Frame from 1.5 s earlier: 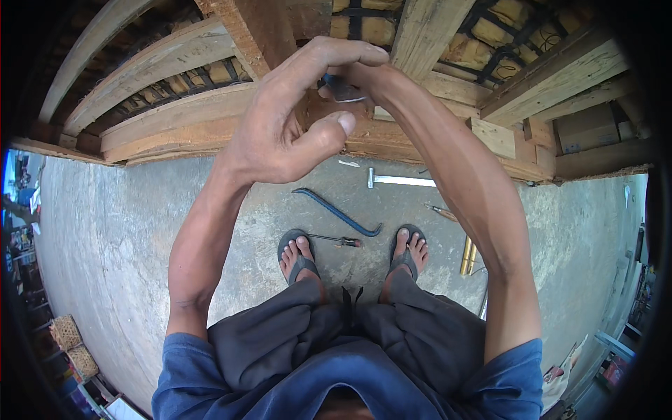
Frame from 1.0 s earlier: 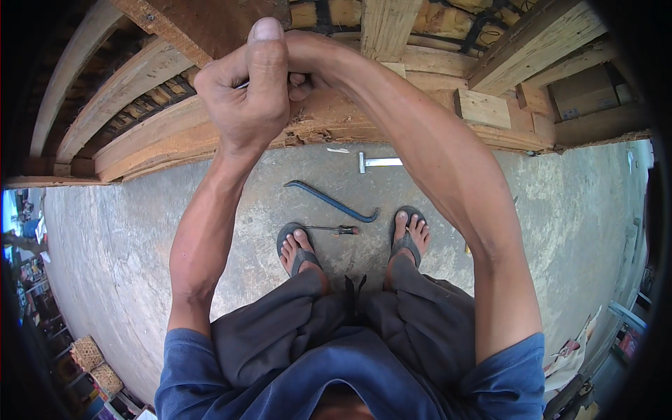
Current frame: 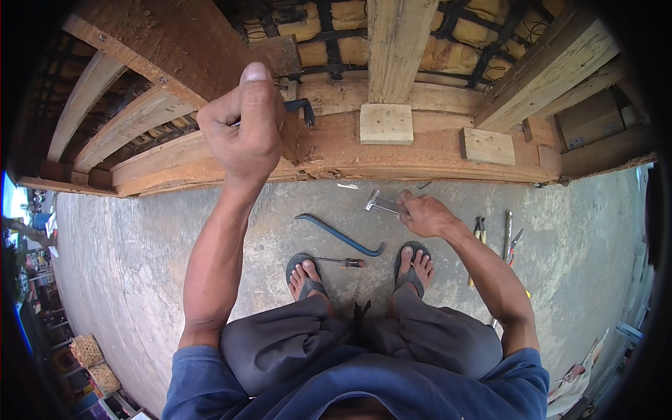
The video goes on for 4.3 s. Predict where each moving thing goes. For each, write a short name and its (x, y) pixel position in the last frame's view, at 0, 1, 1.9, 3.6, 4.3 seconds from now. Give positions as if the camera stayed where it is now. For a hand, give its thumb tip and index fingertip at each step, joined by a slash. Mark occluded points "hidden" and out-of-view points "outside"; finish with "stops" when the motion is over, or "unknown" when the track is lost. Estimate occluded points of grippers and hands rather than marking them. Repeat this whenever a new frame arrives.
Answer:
bright blue crowbar: (288, 106) hidden (283, 101) (300, 86) (296, 100)
dark blue crowbar: (339, 235) (339, 235) (339, 235) (339, 233) (394, 195)
left hand: (252, 70)/(260, 130) (260, 58)/(268, 110) (256, 49)/(269, 95) (249, 39)/(251, 91) (237, 69)/(246, 112)
right hand: (399, 213)/(403, 201) (327, 81)/(325, 78) (328, 81)/(328, 80) (349, 243)/(352, 236) (399, 222)/(403, 226)

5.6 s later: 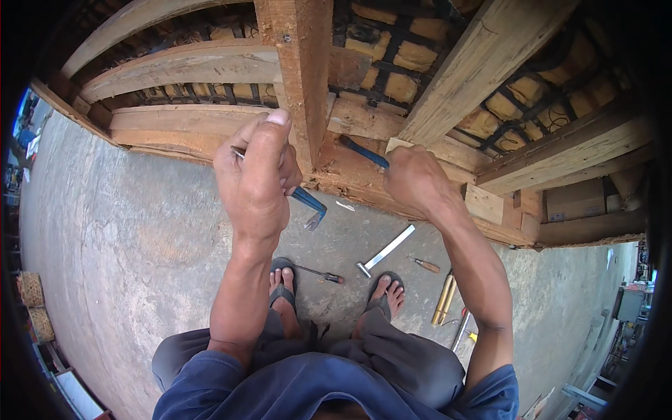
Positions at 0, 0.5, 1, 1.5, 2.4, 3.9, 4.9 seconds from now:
bright blue crowbar: (297, 193) (283, 210) (298, 193) (365, 167) (380, 213) (557, 254) (437, 190)
dark blue crowbar: (380, 161) (349, 135) (373, 138) (380, 139) (374, 146) (373, 139) (383, 129)
left hand: (275, 109)/(272, 161) (285, 128)/(276, 165) (302, 120)/(298, 151) (380, 155)/(372, 143) (388, 149)/(387, 139) (390, 145)/(386, 140) (395, 135)/(392, 126)
right hand: (396, 172)/(399, 167) (383, 133)/(387, 131) (389, 152)/(395, 148) (381, 87)/(382, 87) (362, 231)/(364, 227) (544, 273)/(505, 271) (446, 222)/(441, 234)

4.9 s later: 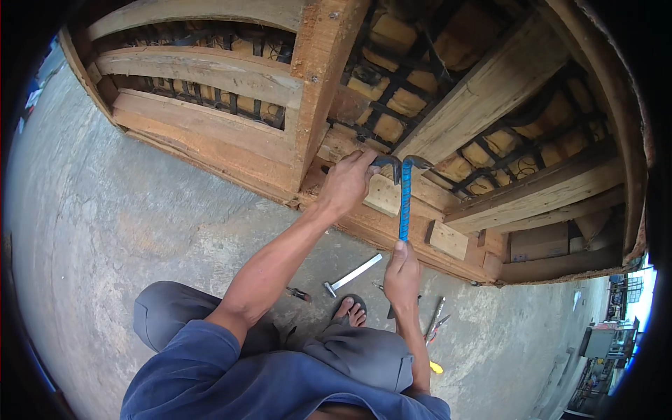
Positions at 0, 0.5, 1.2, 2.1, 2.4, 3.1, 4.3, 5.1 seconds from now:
bright blue crowbar: (404, 223) (434, 248) (408, 279) (375, 318) stops
dark blue crowbar: (364, 165) (362, 176) (353, 232) (312, 265) stops
small wooden-handled chisel: (387, 291) (387, 291) (387, 291) (386, 287) (331, 188) (323, 188) (314, 184) (322, 184)
left hand: (374, 172)/(372, 163) (373, 182)/(372, 174) (378, 234)/(375, 228) (318, 271)/(322, 262) (285, 276)/(288, 265) (292, 301)/(297, 292) (294, 270)/(299, 261) (295, 263)/(296, 251)
right hand: (409, 250)/(404, 261) (424, 264)/(408, 277) (400, 291)/(392, 305) (390, 292)/(393, 290) (336, 198)/(341, 200) (318, 197)/(322, 200) (306, 194)/(315, 190) (317, 190)/(330, 184)

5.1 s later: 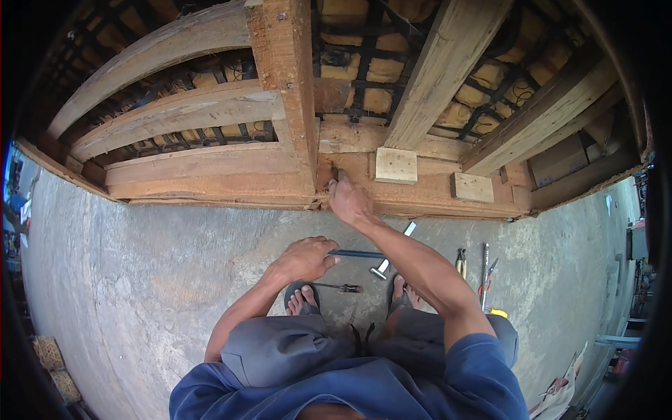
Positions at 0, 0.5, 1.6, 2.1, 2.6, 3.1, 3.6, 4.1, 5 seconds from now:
small wooden-handled chisel: (336, 174) (335, 236) (337, 291) (338, 288) (338, 288) (338, 249) hidden hidden (314, 135)
yellow-handled pincers: (461, 268) (461, 268) (353, 166) (358, 168) (341, 142) (372, 188) (417, 279) (439, 269) (463, 269)
left hand: (337, 260)/(335, 248) (344, 243)/(345, 249) (338, 296)/(328, 292) (339, 293)/(334, 291) (339, 293)/(333, 290) (334, 263)/(331, 253) (320, 148)/(315, 147) (312, 145)/(311, 141) (327, 137)/(317, 132)
right hand: (334, 182)/(343, 172) (428, 258)/(439, 239) (363, 175)/(354, 151) (355, 177)/(352, 154) (354, 161)/(347, 141) (401, 198)/(389, 177) (410, 292)/(412, 277) (432, 282)/(435, 269) (401, 271)/(396, 258)

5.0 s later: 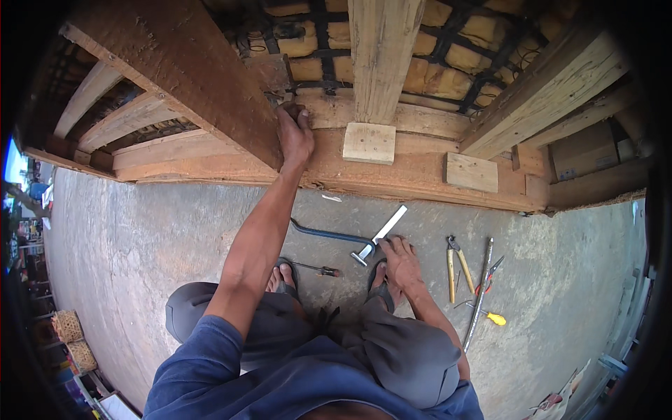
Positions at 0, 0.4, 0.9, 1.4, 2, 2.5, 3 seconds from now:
silver metal hammer: (381, 233) (394, 242) (367, 151) (321, 110) (361, 206) (368, 221) (368, 221)
small wooden-handled chisel: (292, 110) (308, 110) (303, 111) (309, 110) (301, 113) (295, 112) (311, 119)
left hand: (303, 113)/(294, 107) (316, 117)/(306, 110) (313, 119)/(297, 106) (315, 119)/(299, 106) (308, 134)/(287, 113) (134, 22)/(93, 25) (150, 9)/outside
right hand: (388, 258)/(383, 243) (393, 247)/(391, 239) (377, 172)/(375, 156) (330, 113)/(330, 101) (372, 217)/(372, 209) (296, 105)/(298, 98) (305, 98)/(317, 99)

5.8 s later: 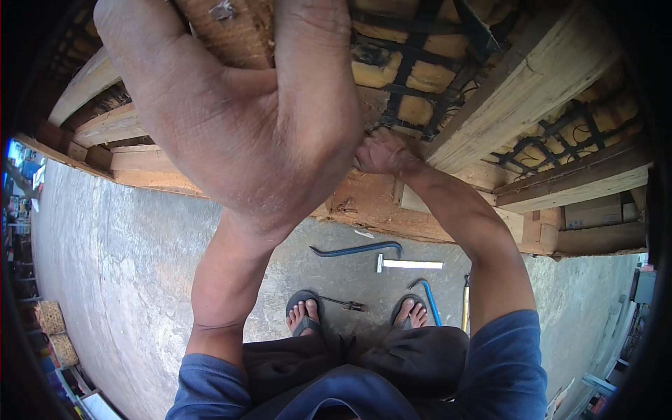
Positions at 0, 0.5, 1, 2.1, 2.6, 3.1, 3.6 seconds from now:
right hand: (354, 154)/(365, 151) (364, 156)/(364, 154) (369, 164)/(364, 154) (366, 186)/(368, 183) (339, 175)/(343, 172) (351, 177)/(364, 178) (342, 195)/(360, 177)

